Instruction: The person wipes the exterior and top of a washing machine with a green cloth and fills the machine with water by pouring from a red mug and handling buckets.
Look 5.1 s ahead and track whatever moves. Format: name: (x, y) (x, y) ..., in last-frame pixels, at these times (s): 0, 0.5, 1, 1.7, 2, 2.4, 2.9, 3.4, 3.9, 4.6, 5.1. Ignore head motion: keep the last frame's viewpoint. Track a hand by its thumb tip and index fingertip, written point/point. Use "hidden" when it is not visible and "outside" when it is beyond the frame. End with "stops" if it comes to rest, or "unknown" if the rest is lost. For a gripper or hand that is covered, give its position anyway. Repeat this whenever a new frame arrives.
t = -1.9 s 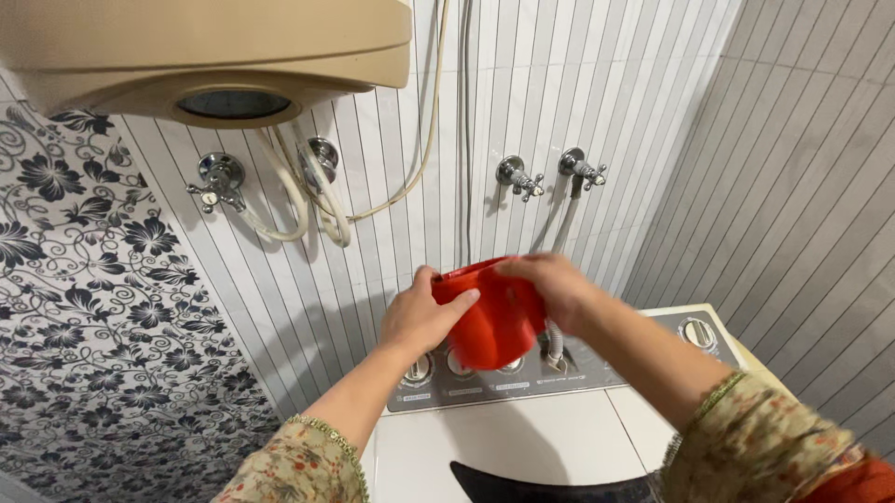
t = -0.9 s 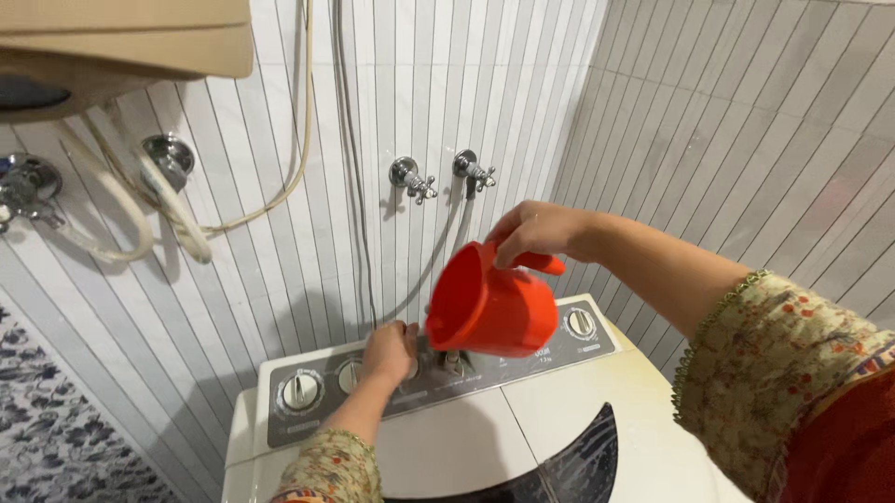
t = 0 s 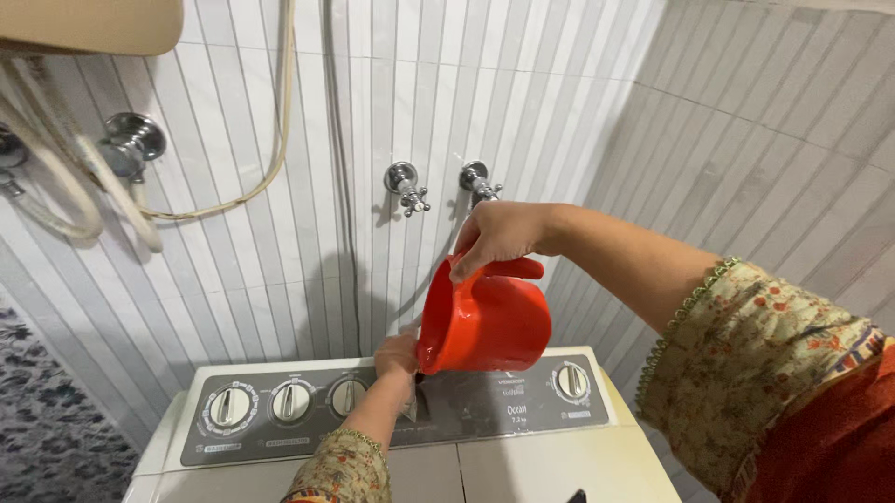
red plastic mug: (484, 319) (478, 302) (489, 276) (485, 277) (539, 246) (563, 236) (512, 155) (508, 166) (553, 173) (508, 231) (464, 293)
grey corrugated inlet hose: (415, 328) (417, 390) (404, 356) (403, 339) (428, 326) (469, 263) (450, 264) (441, 289) (451, 309) (444, 340) (444, 340)
left hand: (426, 339)/(414, 347) (427, 354)/(424, 349) (409, 353)/(409, 357) (412, 347)/(409, 354) (431, 330)/(423, 331) (484, 261)/(472, 251) (459, 213)/(451, 206) (457, 258)/(447, 261) (440, 334)/(430, 325) (390, 312)/(361, 314) (270, 386)/(221, 396)
right hand: (461, 280)/(461, 274) (469, 264)/(466, 257) (474, 255)/(478, 248) (475, 260)/(477, 246) (550, 222)/(547, 213) (562, 187)/(566, 186) (490, 127)/(492, 114) (491, 159)/(474, 142) (537, 156)/(533, 132) (502, 181)/(499, 177) (436, 213)/(431, 219)

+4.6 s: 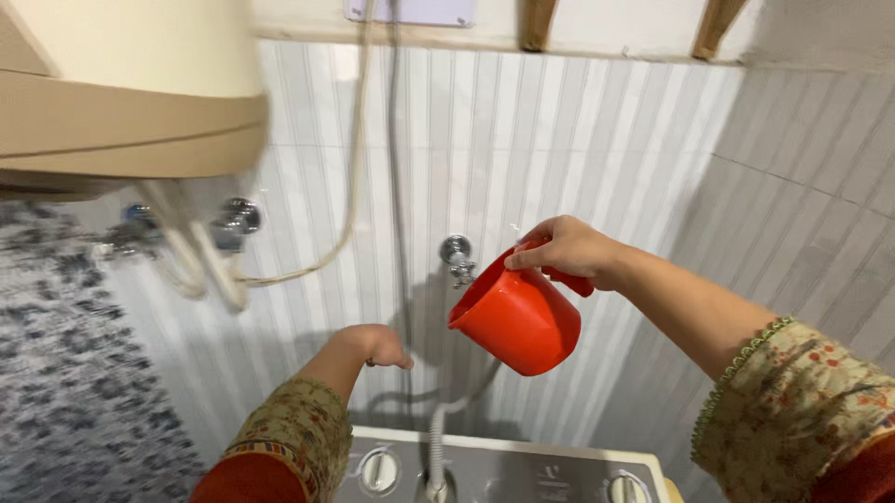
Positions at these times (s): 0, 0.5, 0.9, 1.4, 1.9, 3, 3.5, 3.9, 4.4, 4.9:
red plastic mug: (517, 314) (441, 383) (110, 450) hidden hidden hidden hidden hidden outside outside
left hand: (409, 365)/(385, 360) (266, 429)/(229, 427) outside unknown
right hand: (512, 265)/(519, 255) (418, 302)/(423, 302) (65, 370)/(99, 345) unknown

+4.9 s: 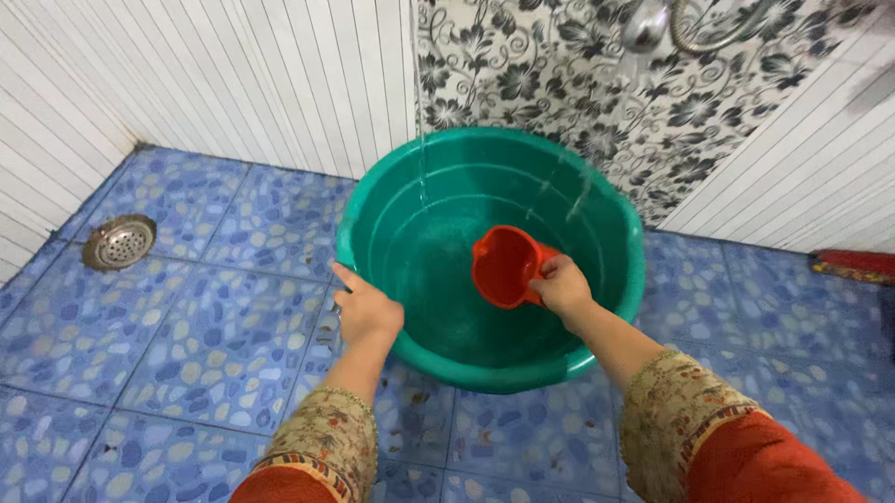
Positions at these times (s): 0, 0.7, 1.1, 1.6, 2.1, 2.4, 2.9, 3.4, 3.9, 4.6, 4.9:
red plastic mug: (510, 267) (491, 250) (442, 299) (453, 311) (544, 236) (592, 202) (632, 164) (649, 152) (651, 152) (640, 159) (646, 167)
left hand: (390, 305)/(326, 264) (389, 314)/(324, 277) (387, 312)/(326, 277) (394, 305)/(331, 277) (413, 285)/(351, 253) (521, 158)/(503, 77) (608, 37)/outside outside outside outside outside
right hand: (534, 283)/(544, 270) (490, 289)/(498, 266) (463, 329)/(457, 308) (488, 302)/(488, 291) (580, 243)/(582, 233) (631, 204)/(634, 196) (679, 169)/(684, 159) (702, 158)/(705, 149) (707, 155)/(710, 144) (709, 154)/(710, 155) (713, 156)/(714, 157)

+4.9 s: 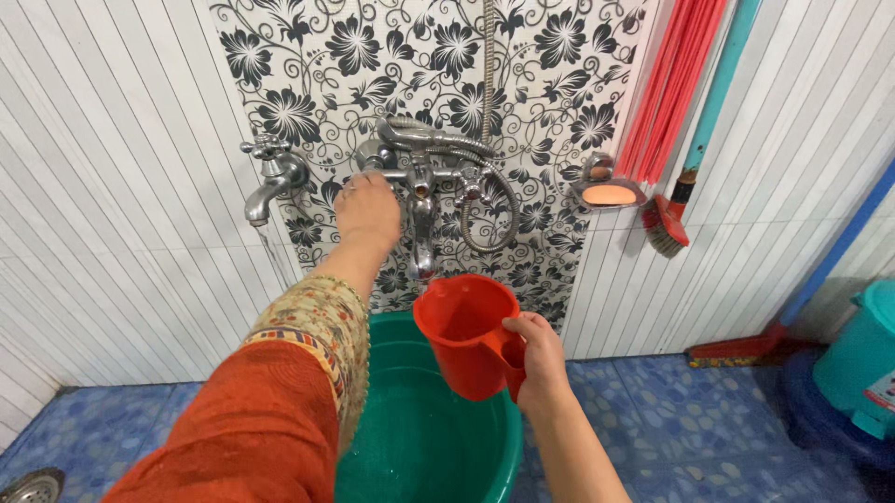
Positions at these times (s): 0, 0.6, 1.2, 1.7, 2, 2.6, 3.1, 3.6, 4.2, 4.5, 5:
red plastic mug: (468, 335) (466, 329) (465, 338) (493, 323) (484, 316) (486, 324) (488, 327) (507, 314) (506, 313) (502, 315) (489, 321)
chrome mixer tap knob: (473, 186) (473, 186) (473, 186) (473, 186) (473, 186) (473, 186) (473, 186) (471, 181) (460, 174) (457, 179) (466, 168)
left hand: (378, 200)/(367, 179) (365, 190)/(359, 179) (349, 207)/(339, 174) (362, 209)/(355, 193) (364, 197)/(358, 194) (366, 179)/(349, 197) (360, 191)/(345, 179) (452, 215)/(469, 181) (459, 192)/(454, 174) (463, 201)/(445, 179) (414, 253)/(420, 212)
right hand: (509, 318)/(513, 317) (509, 314)/(512, 312) (513, 319)/(514, 318) (547, 297)/(544, 296) (541, 292)/(536, 296) (536, 299)/(535, 302) (538, 302)/(535, 303) (548, 299)/(548, 300) (545, 297)/(546, 298) (542, 298)/(541, 297) (529, 301)/(531, 302)

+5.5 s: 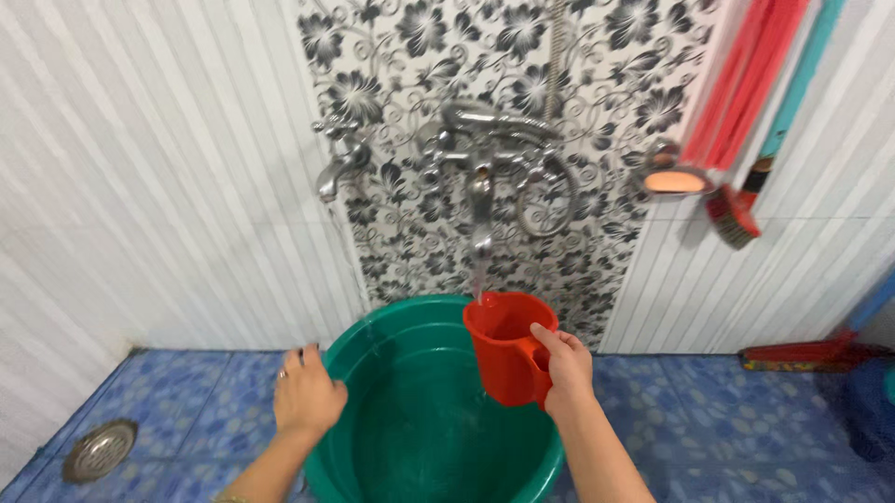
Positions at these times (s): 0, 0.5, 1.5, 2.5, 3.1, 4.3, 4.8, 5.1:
red plastic mug: (510, 347) (484, 411) (411, 447) (385, 303) outside hidden hidden hidden
left hand: (333, 382)/(311, 348) (356, 461)/(337, 462) (350, 467)/(329, 465) (271, 331)/(238, 301) outside unknown
right hand: (536, 325)/(545, 331) (497, 398)/(506, 384) (415, 470)/(410, 431) (431, 277)/(426, 264) outside unknown

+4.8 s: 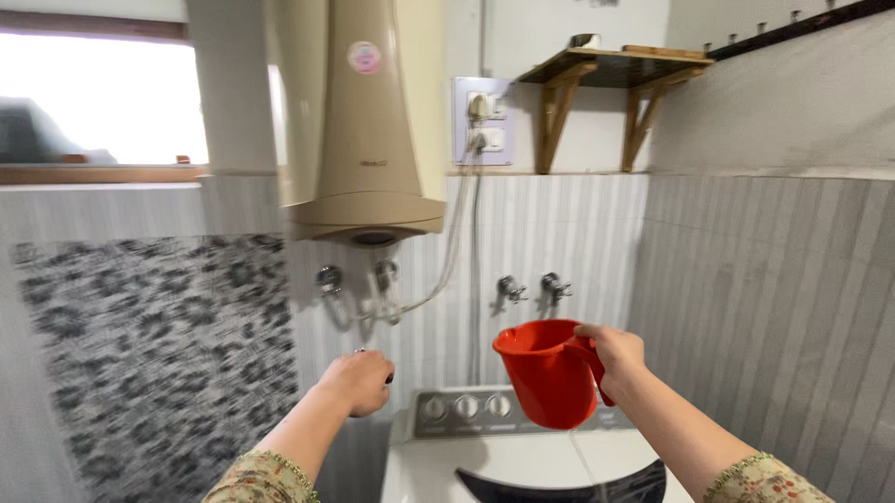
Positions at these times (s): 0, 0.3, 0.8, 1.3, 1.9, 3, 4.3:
red plastic mug: (550, 372) (584, 345) (600, 308) (579, 272) (548, 274) (567, 303) (569, 320)
grey corrugated inlet hose: (522, 367) (522, 367) (522, 367) (522, 367) (499, 351) (511, 375) (507, 410)
left hand: (380, 390)/(383, 384) (451, 348)/(452, 344) (523, 322)/(513, 307) (539, 314)/(524, 303) (510, 310)/(505, 310) (525, 345)/(523, 347) (511, 370)/(513, 374)
right hand: (579, 330)/(578, 334) (611, 310)/(608, 315) (620, 273)/(618, 279) (587, 240)/(586, 245) (559, 243)/(560, 247) (567, 280)/(564, 286) (560, 296)/(555, 301)

